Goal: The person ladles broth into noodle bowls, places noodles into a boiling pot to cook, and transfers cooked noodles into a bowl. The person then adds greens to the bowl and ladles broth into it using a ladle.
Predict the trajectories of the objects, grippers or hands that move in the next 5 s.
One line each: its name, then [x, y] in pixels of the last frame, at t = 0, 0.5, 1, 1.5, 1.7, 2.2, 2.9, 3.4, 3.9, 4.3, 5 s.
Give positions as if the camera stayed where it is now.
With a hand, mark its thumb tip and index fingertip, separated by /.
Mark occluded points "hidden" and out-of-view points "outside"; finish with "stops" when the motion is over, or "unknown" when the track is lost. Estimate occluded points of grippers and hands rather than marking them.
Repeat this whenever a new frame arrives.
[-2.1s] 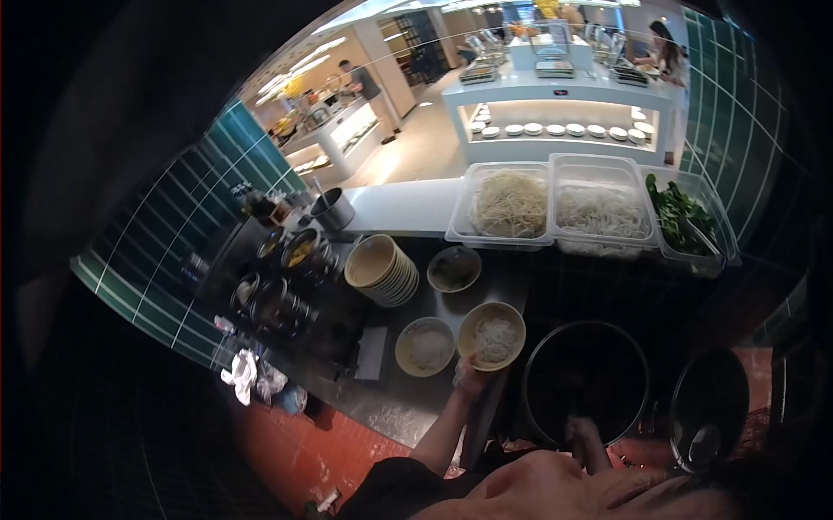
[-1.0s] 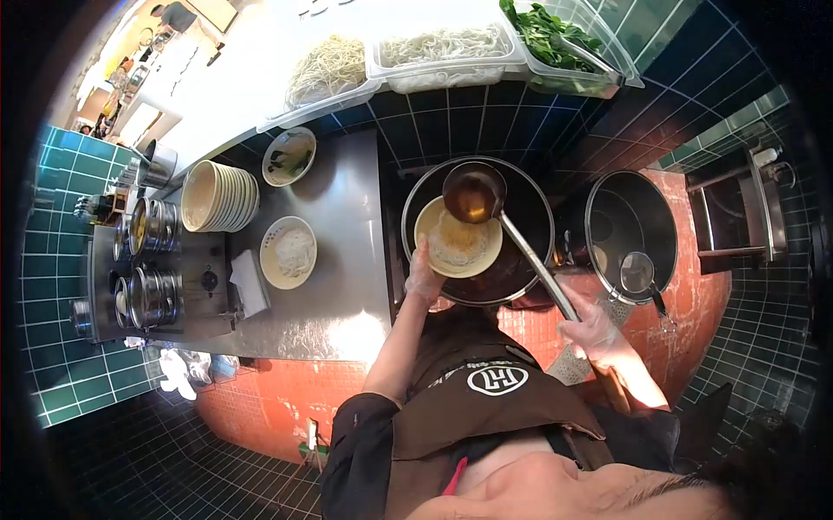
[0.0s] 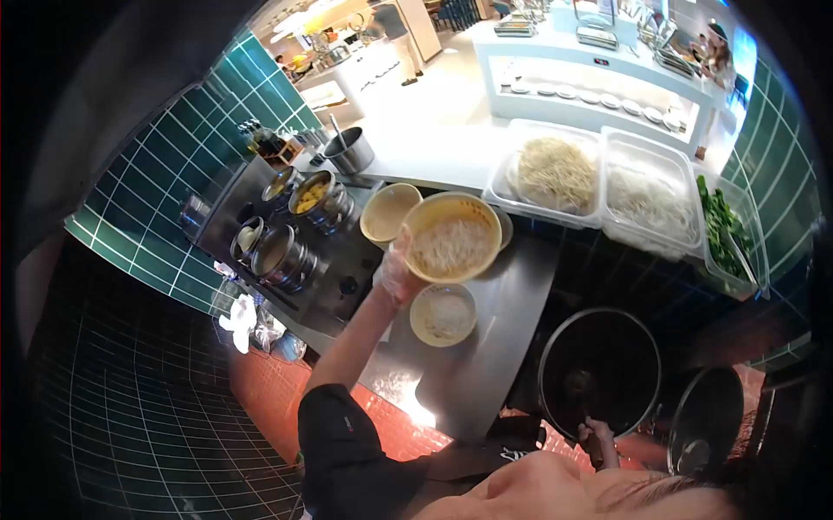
yellow noodle bowl: [452, 238] [396, 153] stops
yellow noodle bowl: [442, 315] [442, 315] [442, 315] [442, 315] [442, 315] [444, 310] [527, 358] [578, 371] [568, 362] [523, 332] [439, 169]
long metal ladle with wooden handle: [584, 409] hidden hidden hidden hidden [596, 400] [628, 409] [630, 415] [623, 406] [614, 401] [568, 417]
left hand: [404, 223]/[443, 221] [369, 153]/[387, 153] [376, 152]/[383, 155] [398, 314]/[392, 301] [430, 361]/[415, 356] [432, 326]/[436, 321] [498, 358]/[506, 356] [552, 362]/[560, 362] [541, 355]/[553, 355] [489, 324]/[505, 325] [413, 174]/[431, 176]
right hand: [586, 421]/[584, 422] [571, 423]/[570, 420] [569, 414]/[567, 415] [568, 395]/[566, 399] [575, 398]/[576, 399] [595, 410]/[595, 410] [631, 475]/[625, 453] [620, 506]/[631, 469] [618, 502]/[629, 464] [613, 471]/[617, 450] [575, 423]/[568, 424]

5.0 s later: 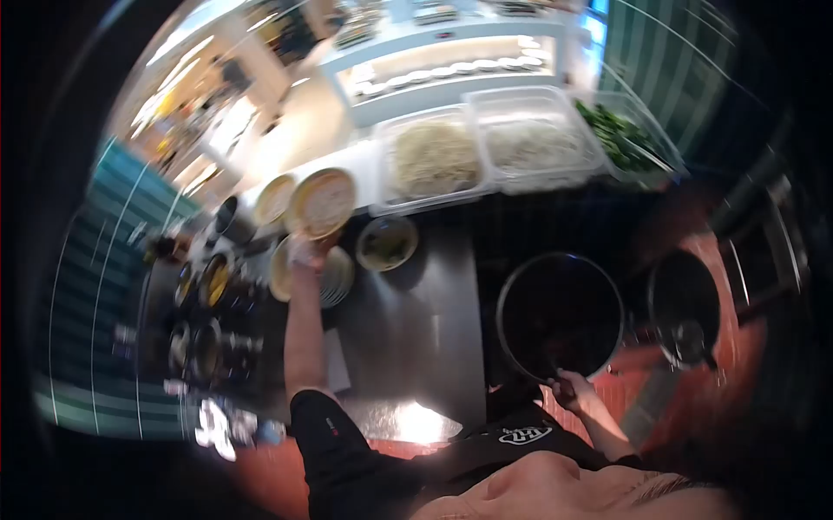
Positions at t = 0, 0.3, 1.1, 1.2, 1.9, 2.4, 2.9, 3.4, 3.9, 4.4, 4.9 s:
yellow noodle bowl: [321, 204] [327, 184] stops
long metal ladle with wooden handle: [552, 368] [547, 372] [589, 362] [589, 362] [580, 341] [560, 334] [535, 329] [537, 327] hidden hidden hidden
noodle strainer basket with black handle: [687, 341] [687, 341] [702, 330] [701, 331] [704, 318] stops
noodle strainer basket with black handle: hidden hidden hidden hidden [655, 321] [678, 299] [692, 275] [687, 277] [684, 260] stops
left hand: [300, 220]/[317, 214] [335, 206]/[326, 197] [458, 327]/[456, 314] [507, 331]/[500, 327] [585, 367]/[583, 347] [551, 364]/[550, 346] [512, 347]/[516, 333] [508, 332]/[502, 321] [515, 304]/[516, 280] [453, 367]/[452, 356] [448, 356]/[448, 345]
right hand: [561, 370]/[555, 375] [555, 383]/[544, 388] [726, 333]/[732, 332] [730, 323]/[733, 326] [663, 331]/[658, 321] [675, 286]/[676, 281] [704, 229]/[709, 225] [693, 253]/[697, 249] [560, 149]/[556, 129] [549, 127]/[548, 122] [551, 125]/[546, 121]

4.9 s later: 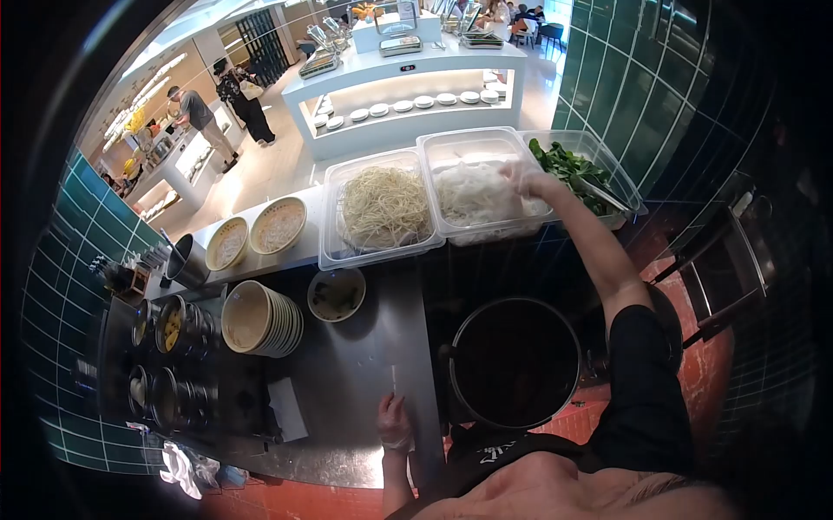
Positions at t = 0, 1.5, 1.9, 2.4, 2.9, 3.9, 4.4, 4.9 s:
handful of white rice noodles: [495, 190] [495, 164] [489, 191] [508, 176] [516, 204] [528, 155] [508, 176] [552, 150]
left hand: [401, 407]/[400, 397] [412, 396]/[412, 388] [427, 385]/[427, 377] [445, 368]/[447, 360] [492, 289]/[494, 278] [523, 182]/[506, 162] [494, 165]/[489, 154] [498, 200]/[496, 199]
right hand: [505, 171]/[500, 166] [502, 120]/[501, 116] [497, 155]/[497, 137] [520, 146]/[523, 142] [515, 216]/[520, 208] [541, 127]/[537, 116] [514, 188]/[512, 178] [573, 109]/[569, 108]

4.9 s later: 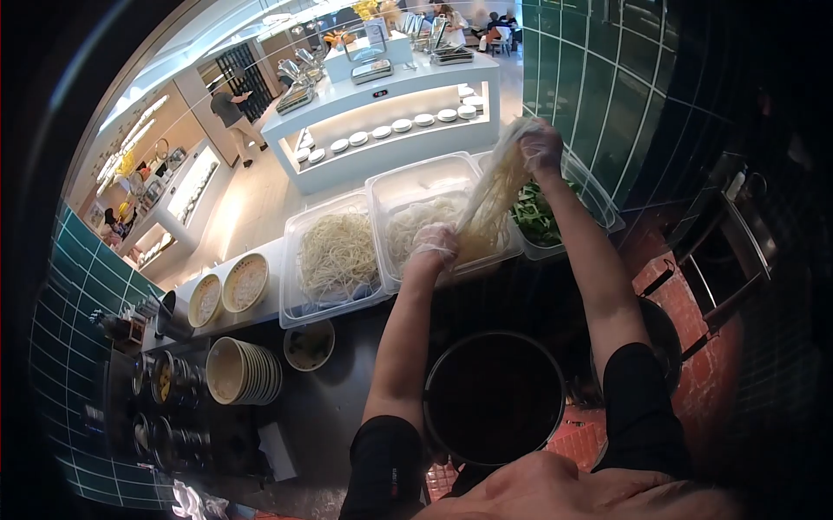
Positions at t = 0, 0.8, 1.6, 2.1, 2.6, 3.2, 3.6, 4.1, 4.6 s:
noodle strainer basket with black handle: [662, 363] [662, 363] [662, 363] [662, 363] [662, 363] [669, 356] [643, 366] [640, 371] [658, 388]
handful of white rice noodles: [501, 175] [507, 211] [585, 223] [686, 303] [659, 363] [665, 359] [638, 367] [635, 371] hidden
left hand: [451, 238]/[450, 236] [481, 224]/[475, 201] [460, 243]/[467, 235] [444, 258]/[438, 231] [445, 259]/[433, 245] [420, 259]/[410, 221] [417, 266]/[403, 253] [425, 443]/[420, 435] [396, 451]/[394, 445]
right hand: [521, 124]/[517, 124] [530, 201]/[496, 184] [623, 210]/[590, 202] [695, 307]/[689, 294] [662, 359]/[664, 351] [688, 356]/[687, 352] [653, 369]/[656, 368] [664, 364]/[664, 355] [579, 408]/[575, 399]

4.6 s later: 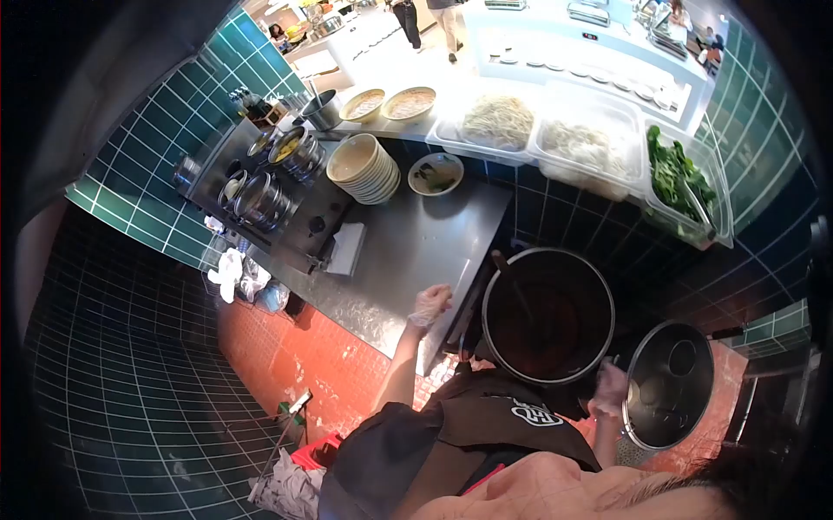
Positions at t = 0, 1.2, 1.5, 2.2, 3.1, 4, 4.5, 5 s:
left hand: [449, 290]/[449, 287] [439, 271]/[438, 258] [452, 280]/[444, 253] [467, 281]/[455, 258] stops
right hand: [604, 375]/[607, 366] [534, 350]/[536, 353] [535, 351]/[535, 355] stops

